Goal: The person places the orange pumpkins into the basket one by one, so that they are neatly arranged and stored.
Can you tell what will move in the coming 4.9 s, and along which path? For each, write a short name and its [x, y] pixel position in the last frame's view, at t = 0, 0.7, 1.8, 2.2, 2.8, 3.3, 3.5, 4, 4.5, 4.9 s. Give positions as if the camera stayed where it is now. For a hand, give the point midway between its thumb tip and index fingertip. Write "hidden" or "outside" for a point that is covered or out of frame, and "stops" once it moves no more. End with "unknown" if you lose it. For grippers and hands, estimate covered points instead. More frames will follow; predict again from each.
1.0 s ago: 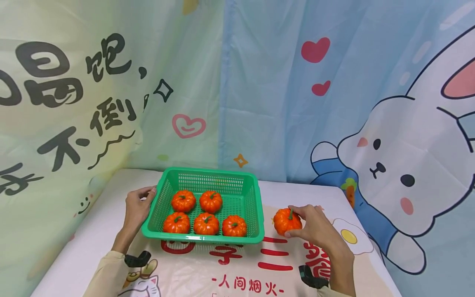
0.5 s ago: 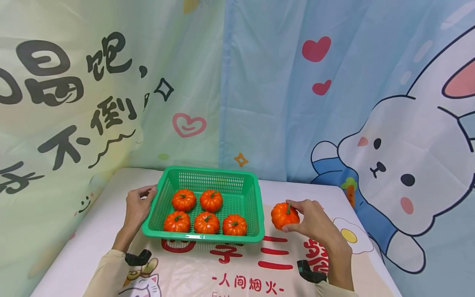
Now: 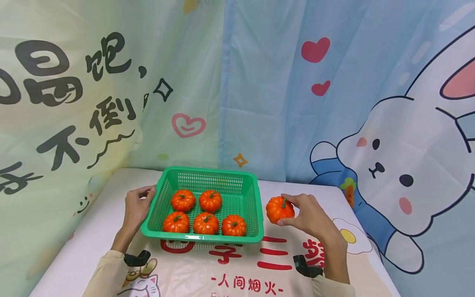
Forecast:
small orange pumpkin: [280, 210] [265, 203] [247, 198] [243, 195] [238, 195] [235, 197] [234, 198] [233, 200] [235, 204] [235, 204]
right hand: [284, 207] [269, 200] [250, 195] [246, 193] [241, 193] [238, 197] [237, 198] [237, 198] [239, 201] [239, 202]

